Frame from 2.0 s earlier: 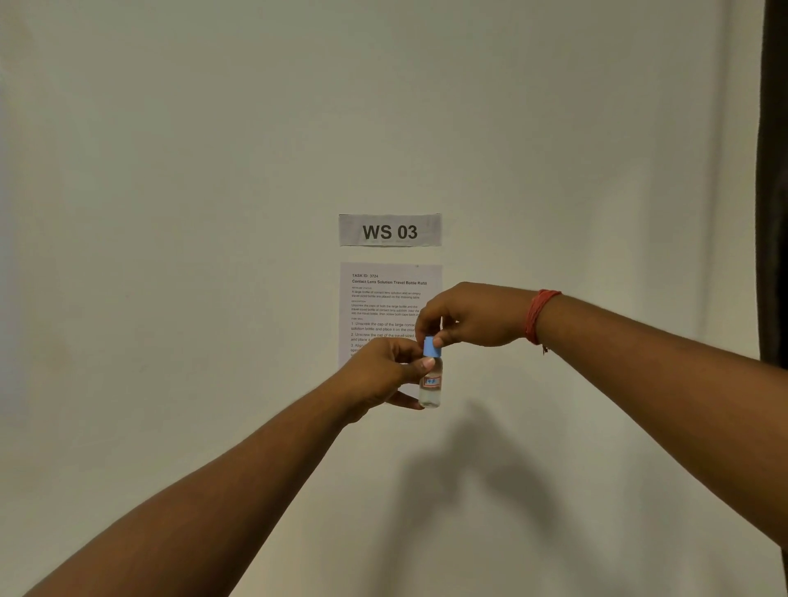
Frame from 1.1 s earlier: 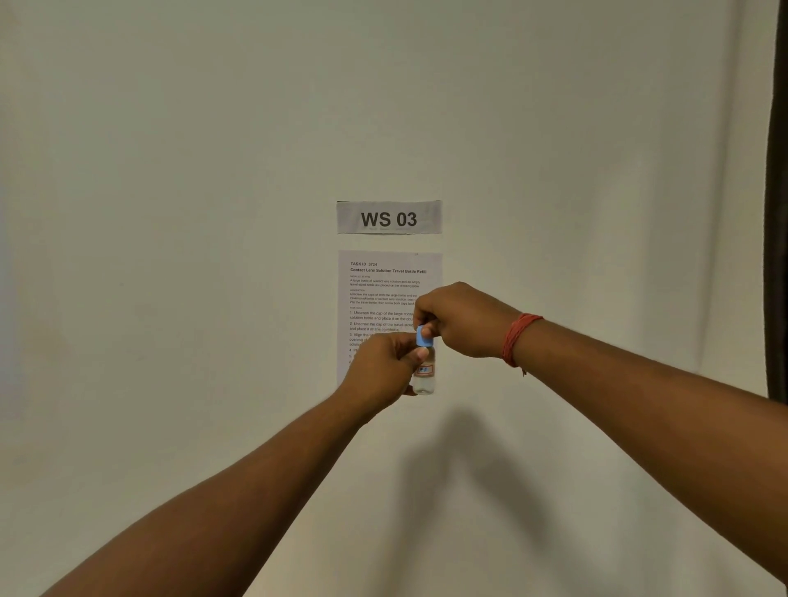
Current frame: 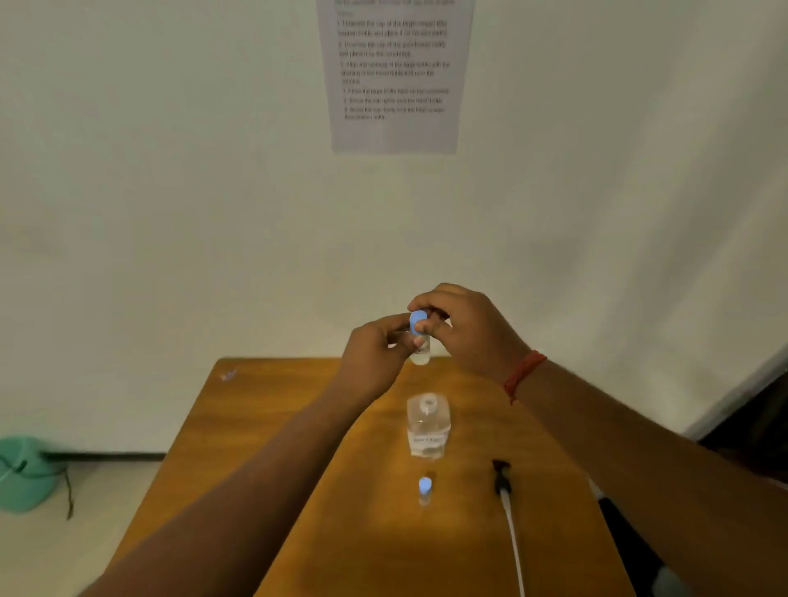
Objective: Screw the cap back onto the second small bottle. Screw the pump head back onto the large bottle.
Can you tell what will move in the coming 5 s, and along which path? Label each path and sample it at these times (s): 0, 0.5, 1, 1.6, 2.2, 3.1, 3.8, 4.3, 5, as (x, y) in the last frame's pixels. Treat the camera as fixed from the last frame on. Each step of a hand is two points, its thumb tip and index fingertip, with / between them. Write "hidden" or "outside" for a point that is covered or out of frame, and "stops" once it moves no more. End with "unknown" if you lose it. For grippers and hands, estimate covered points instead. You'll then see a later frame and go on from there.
small clear bottle with blue cap: (421, 345) (414, 522) (423, 569) (423, 574) (423, 574) (423, 574) hidden hidden hidden
small blue screw cap: (419, 321) (414, 512) (423, 562) (423, 570) (423, 570) (423, 570) hidden hidden hidden
large clear labelled solution bottle: (428, 427) (428, 427) (428, 427) (428, 427) (428, 427) (430, 435) (434, 337) (443, 133) (433, 197)
black pump head with dip tube: (502, 481) (502, 481) (502, 481) (502, 481) (502, 481) (504, 434) (503, 212) outside outside
left hand: (421, 335)/(424, 318) (414, 528)/(419, 509) (421, 576)/(427, 554) (404, 587)/(405, 551) (410, 451)/(391, 416) (432, 435)/(423, 399) (438, 304)/(434, 283) (455, 21)/(439, 54) (450, 117)/(440, 117)
right hand: (423, 319)/(411, 312) (415, 517)/(404, 501) (421, 561)/(411, 546) (430, 558)/(434, 529) (493, 485)/(508, 481) (494, 436)/(503, 434) (488, 219)/(500, 220) outside outside

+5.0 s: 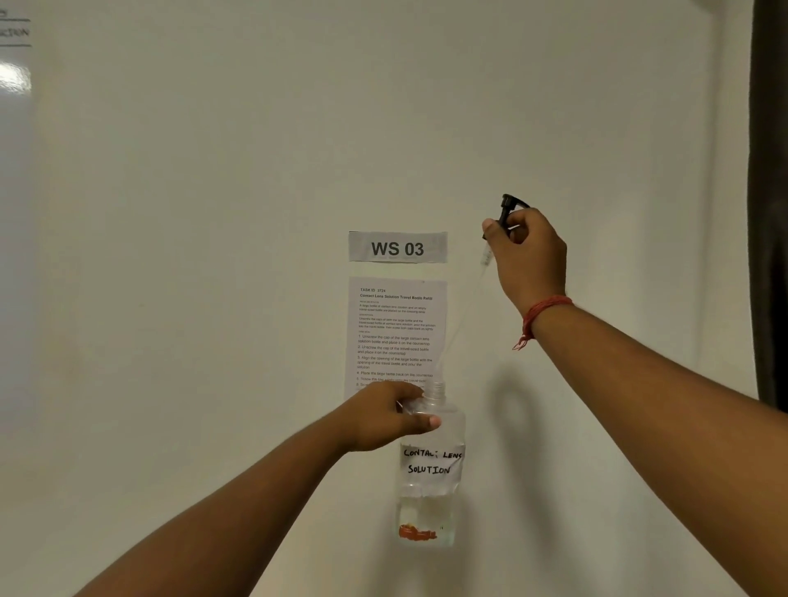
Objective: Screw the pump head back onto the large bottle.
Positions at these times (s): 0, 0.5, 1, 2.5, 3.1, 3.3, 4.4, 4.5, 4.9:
large clear labelled solution bottle: (430, 470) (422, 474) (422, 472) (431, 459) (434, 460) (435, 460) (435, 451) stops
black pump head with dip tube: (505, 218) (476, 248) (482, 231) (436, 367) (437, 371) (437, 371) (435, 361) stops
right hand: (491, 218)/(502, 226) (465, 253)/(475, 260) (471, 235)/(483, 240) (419, 381)/(438, 374) (438, 382)/(435, 364) (440, 377)/(434, 354) (444, 370)/(435, 351) (445, 372)/(433, 351) (439, 367)/(434, 349)

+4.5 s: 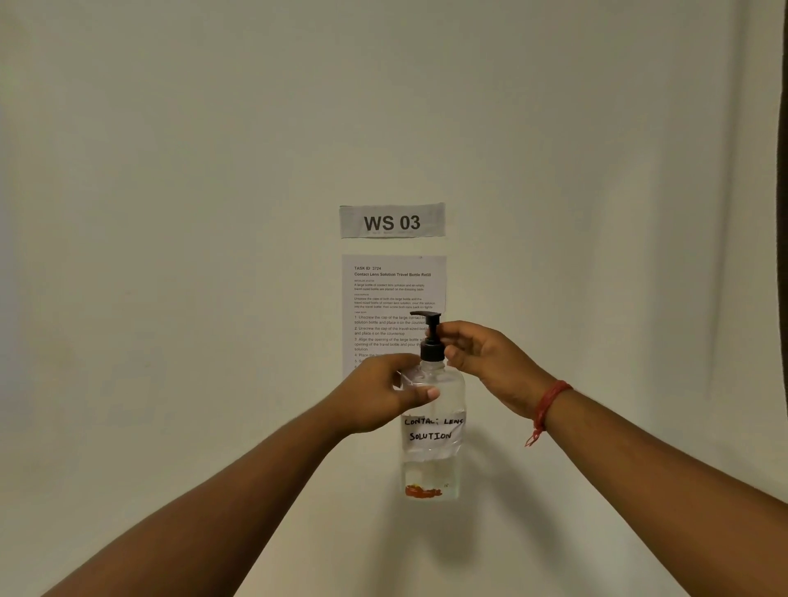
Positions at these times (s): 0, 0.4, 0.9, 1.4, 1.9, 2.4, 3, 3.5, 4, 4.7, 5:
large clear labelled solution bottle: (432, 433) (434, 432) (432, 434) (434, 434) (433, 434) (431, 438) (432, 444) (436, 445) (433, 449) (425, 499) (424, 583)
black pump head with dip tube: (432, 340) (433, 338) (435, 341) (433, 342) (435, 345) (431, 349) (434, 355) (432, 356) (434, 362) (429, 421) (428, 509)
left hand: (438, 386)/(432, 377) (440, 383)/(430, 378) (438, 385)/(431, 377) (439, 385)/(430, 374) (440, 388)/(430, 379) (437, 392)/(428, 384) (438, 398)/(433, 383) (439, 399)/(436, 382) (439, 408)/(435, 387) (430, 468)/(429, 436) (428, 559)/(421, 517)
right hand: (444, 350)/(430, 328) (438, 345)/(432, 326) (431, 350)/(424, 330) (427, 355)/(428, 337) (426, 350)/(426, 332) (433, 355)/(427, 337) (428, 363)/(422, 345) (433, 366)/(422, 351) (432, 373)/(424, 359) (431, 436)/(429, 417) (434, 537)/(433, 515)

